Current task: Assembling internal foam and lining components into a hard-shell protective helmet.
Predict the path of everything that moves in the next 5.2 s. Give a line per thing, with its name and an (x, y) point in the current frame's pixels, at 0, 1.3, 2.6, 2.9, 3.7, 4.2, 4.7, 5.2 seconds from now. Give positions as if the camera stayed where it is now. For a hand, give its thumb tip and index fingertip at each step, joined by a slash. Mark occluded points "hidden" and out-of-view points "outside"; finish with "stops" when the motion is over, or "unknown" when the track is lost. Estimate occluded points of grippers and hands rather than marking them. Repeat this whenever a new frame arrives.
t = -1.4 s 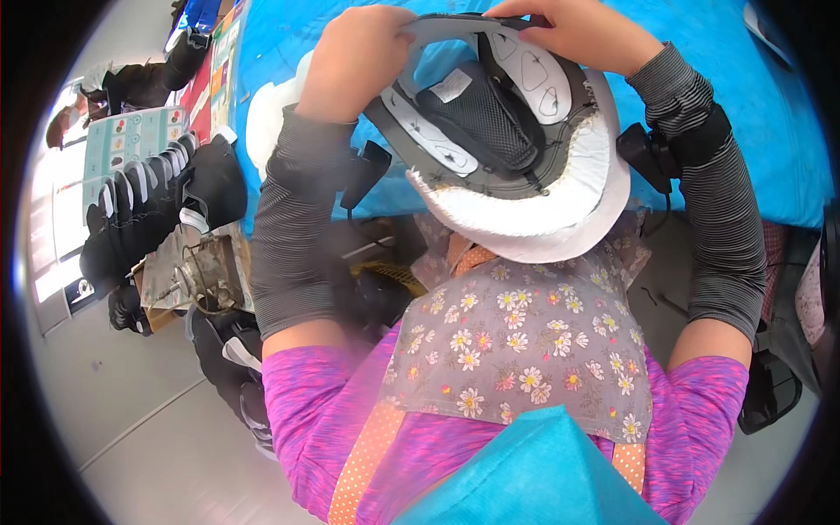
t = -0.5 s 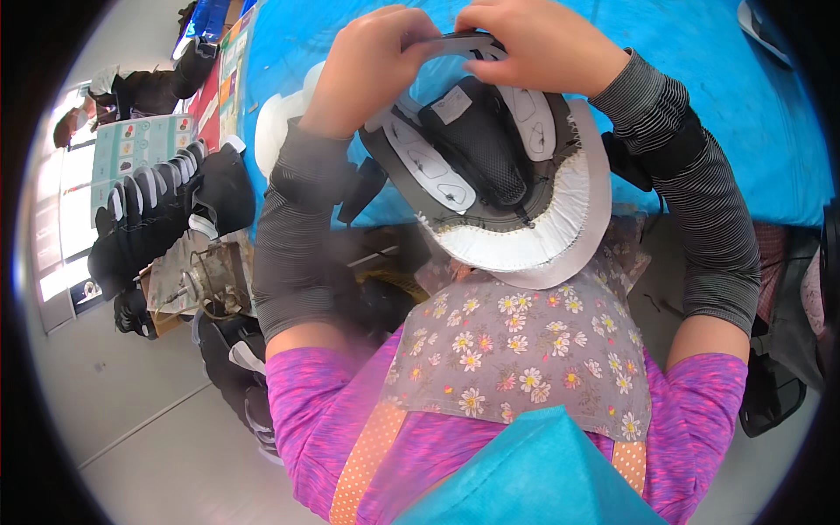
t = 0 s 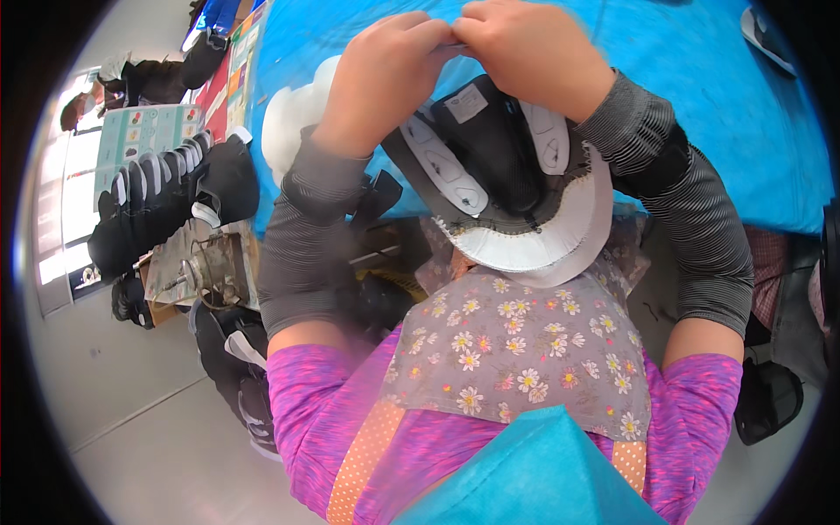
black shoe upper with white toe lining: (499, 164) (490, 156) (478, 182) (477, 176) (483, 178) (487, 185) (487, 186) (481, 176)
white heel stiffener insert: (449, 52) (425, 63) (457, 79) (450, 56) (446, 56) (450, 61) (454, 58) (455, 52)
left hand: (451, 49)/(442, 41) (405, 90)/(394, 86) (403, 90)/(418, 70) (407, 92)/(418, 63) (419, 64)/(411, 51) (443, 64)/(435, 53) (438, 67)/(429, 59) (409, 75)/(391, 73)
right hand: (480, 49)/(484, 45) (469, 52)/(481, 52) (513, 73)/(501, 65) (510, 51)/(507, 49) (497, 49)/(497, 45) (478, 52)/(479, 43) (484, 55)/(486, 46) (507, 48)/(512, 39)

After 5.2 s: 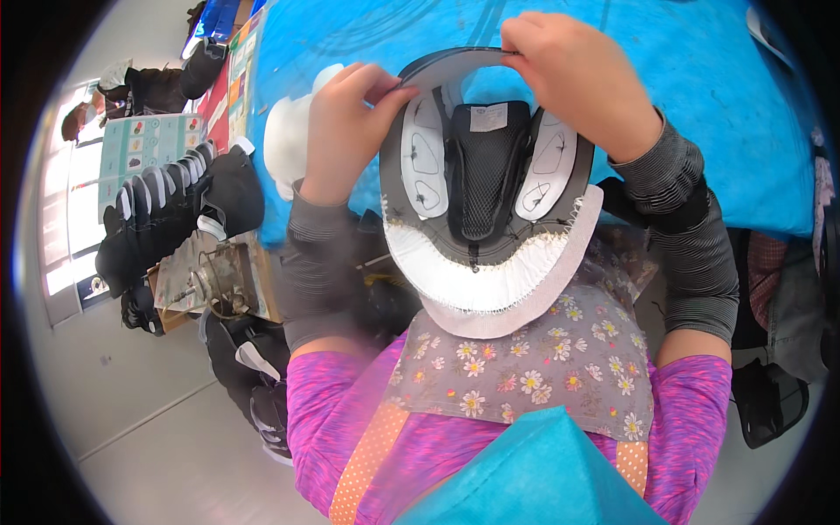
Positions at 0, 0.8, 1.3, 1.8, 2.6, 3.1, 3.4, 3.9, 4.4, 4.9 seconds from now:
black shoe upper with white toe lining: (486, 194) (505, 192) (517, 194) (516, 193) (511, 194) (521, 140) outside outside outside outside
white heel stiffener insert: (457, 64) (492, 61) (502, 61) (502, 63) (493, 66) (488, 4) hidden hidden hidden hidden
left hand: (410, 89)/(392, 87) (436, 91)/(425, 89) (444, 96)/(433, 93) (438, 98)/(428, 91) (455, 115)/(432, 86) (441, 55)/(428, 60) outside outside outside outside
right hand: (511, 60)/(516, 51) (551, 74)/(568, 68) (566, 85)/(581, 81) (575, 89)/(582, 81) (544, 91)/(554, 75) (554, 48)/(563, 42) outside unknown

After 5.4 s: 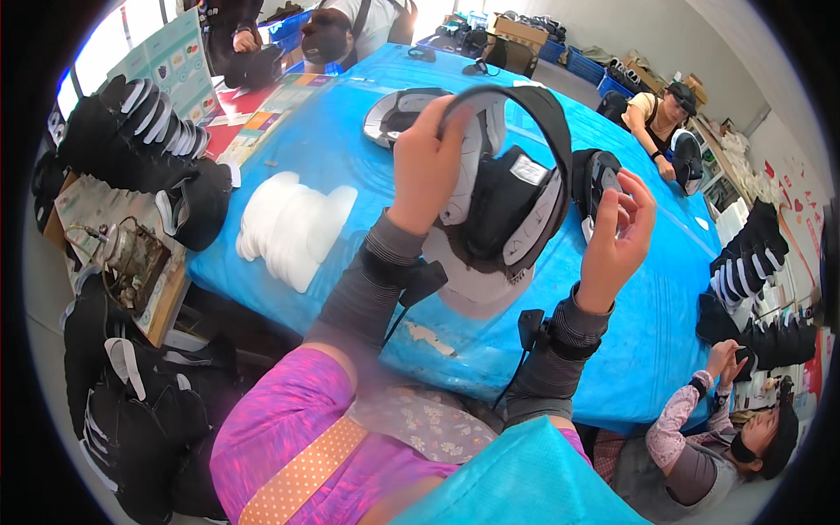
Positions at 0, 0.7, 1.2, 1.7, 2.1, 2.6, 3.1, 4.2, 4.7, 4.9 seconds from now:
black shoe upper with white toe lining: (499, 203) (512, 224) (508, 228) (503, 200) (505, 186) (372, 234) (215, 163) (200, 195) (212, 200) (215, 197)
left hand: (470, 114)/(467, 103) (516, 155)/(524, 131) (513, 160)/(517, 139) (495, 149)/(488, 132) (531, 179)/(513, 146) (347, 194)/(351, 154) (181, 225)/(142, 224) (165, 175)/(149, 161) (180, 197)/(183, 187) (186, 201)/(189, 189)
right hand: (599, 189)/(614, 178) (564, 181)/(571, 171) (564, 180)/(567, 179) (551, 178)/(561, 187) (533, 181)/(538, 219) (486, 238)/(484, 176) (274, 107)/(284, 98) (203, 169)/(224, 135) (201, 191)/(214, 168) (214, 202)/(213, 182)

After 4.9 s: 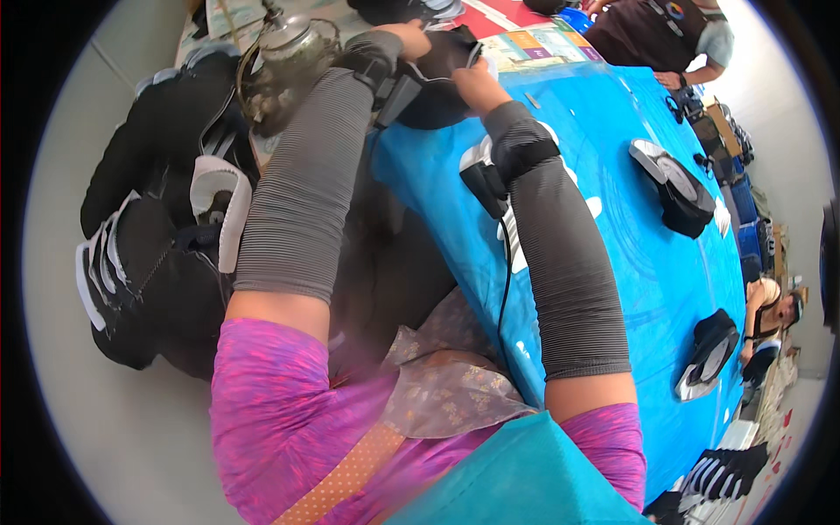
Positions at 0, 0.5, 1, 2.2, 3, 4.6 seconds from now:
black shoe upper with white toe lining: (437, 81) (397, 74) (436, 74) stops
black shoe upper with white toe lining: (673, 189) (673, 189) (673, 189) (673, 189) (673, 189) (666, 213)
left hand: (405, 61)/(412, 51) (372, 63)/(388, 30) (557, 177)/(569, 140) (649, 302)/(659, 310) (637, 346)/(667, 350) (652, 241)/(655, 236)
right hand: (442, 90)/(452, 69) (524, 282)/(521, 250) (604, 365)/(597, 354) (636, 347)/(628, 345) (643, 340)/(622, 330) (643, 348)/(646, 325)

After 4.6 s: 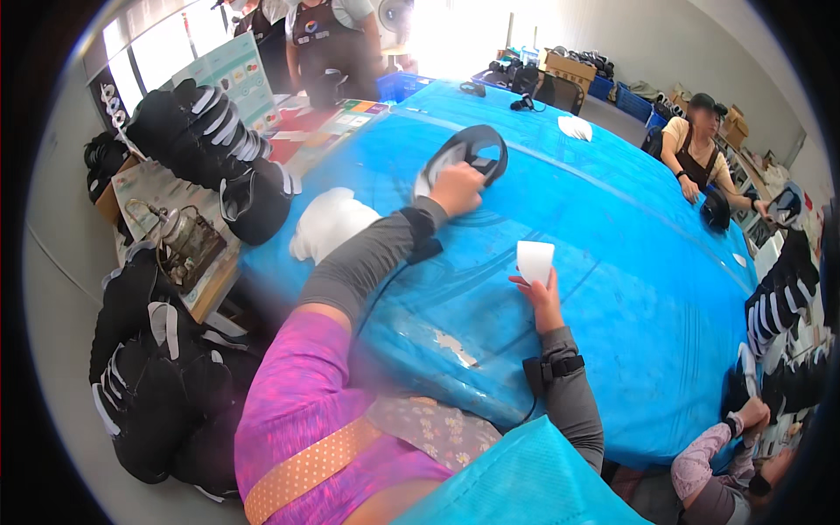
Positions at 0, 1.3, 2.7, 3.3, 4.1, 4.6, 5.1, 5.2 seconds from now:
white heel stiffener insert: (534, 260) (545, 251) (481, 237) (481, 235) (481, 234) (464, 242) (425, 248) (418, 250)
black shoe upper with white toe lining: (462, 164) (499, 274) (466, 301) (463, 301) (466, 301) (460, 303) (445, 308) (443, 309)
left hand: (471, 193)/(470, 188) (492, 219)/(487, 212) (470, 220)/(482, 223) (471, 223)/(484, 224) (474, 227)/(485, 226) (471, 249)/(480, 227) (431, 249)/(433, 233) (427, 250)/(429, 237)
right hand: (527, 276)/(527, 257) (525, 282)/(572, 254) (463, 273)/(499, 261) (461, 271)/(500, 259) (455, 270)/(498, 261) (440, 284)/(485, 260) (411, 293)/(449, 258) (406, 292)/(443, 259)

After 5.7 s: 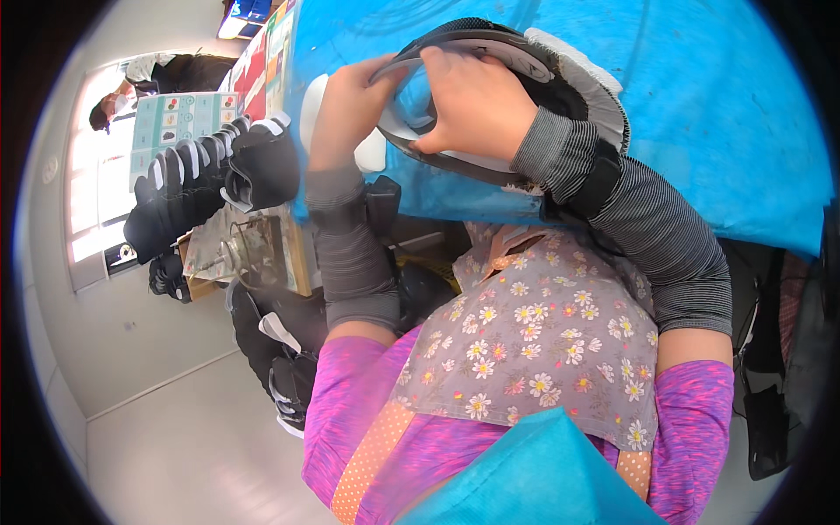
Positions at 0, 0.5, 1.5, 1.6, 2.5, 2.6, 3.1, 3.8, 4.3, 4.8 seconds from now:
white heel stiffener insert: (394, 81) (391, 87) (409, 41) (410, 38) (415, 42) (414, 44) (412, 55) (438, 47) (444, 57) (441, 50)
black shoe upper with white toe lining: (499, 108) (500, 95) (516, 79) (516, 77) (522, 76) (522, 78) (522, 80) (510, 123) (499, 132) (491, 130)
left hand: (400, 71)/(400, 58) (403, 62)/(401, 57) (414, 79)/(400, 18) (413, 79)/(403, 17) (369, 54)/(407, 13) (368, 54)/(406, 14) (383, 59)/(397, 28) (425, 66)/(421, 38) (424, 76)/(430, 54) (414, 68)/(425, 45)
right hand: (423, 136)/(433, 67) (419, 136)/(411, 111) (467, 84)/(440, 66) (466, 84)/(443, 64) (445, 103)/(428, 74) (445, 106)/(426, 76) (446, 116)/(423, 90) (481, 30)/(474, 26) (497, 53)/(478, 37) (477, 59)/(477, 32)

